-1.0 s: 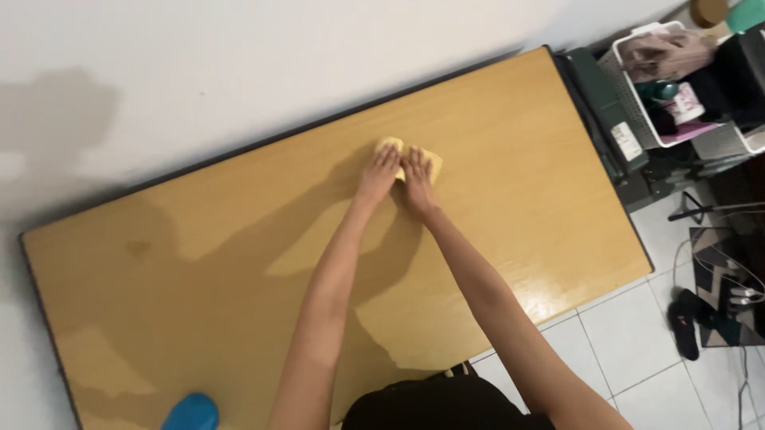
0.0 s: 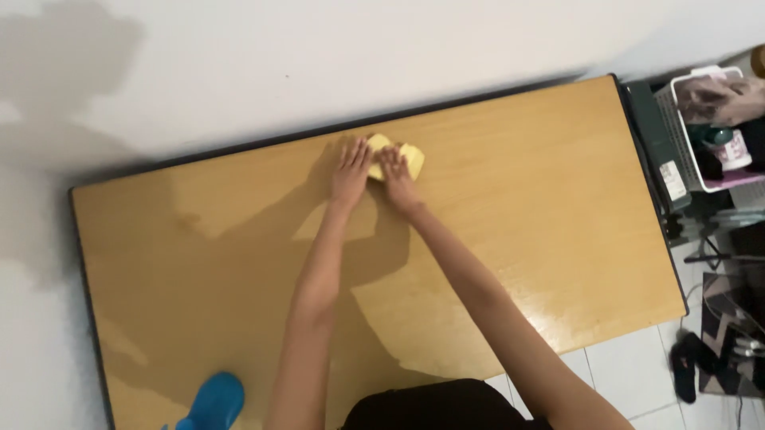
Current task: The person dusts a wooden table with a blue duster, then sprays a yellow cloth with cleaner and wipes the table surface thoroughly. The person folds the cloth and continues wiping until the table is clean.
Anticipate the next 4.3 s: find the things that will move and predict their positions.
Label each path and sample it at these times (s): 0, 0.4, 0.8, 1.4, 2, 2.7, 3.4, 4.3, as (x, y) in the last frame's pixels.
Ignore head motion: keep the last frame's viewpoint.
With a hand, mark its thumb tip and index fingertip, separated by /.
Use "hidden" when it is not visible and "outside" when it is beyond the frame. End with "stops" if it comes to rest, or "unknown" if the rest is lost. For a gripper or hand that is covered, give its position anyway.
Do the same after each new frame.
folded yellow cloth: (393, 158) (398, 197) (426, 159) (346, 177) (356, 262) (450, 345) (448, 391) (549, 340)
left hand: (356, 163)/(368, 142) (378, 215)/(395, 190) (412, 172)/(423, 154) (327, 195)/(334, 170) (340, 284)/(341, 258) (427, 354)/(441, 332) (412, 385)/(445, 379) (518, 333)/(548, 329)
right hand: (388, 173)/(382, 147) (403, 216)/(397, 194) (426, 178)/(427, 156) (346, 199)/(335, 172) (359, 286)/(343, 261) (456, 372)/(443, 349) (439, 417)/(447, 389) (523, 347)/(554, 338)

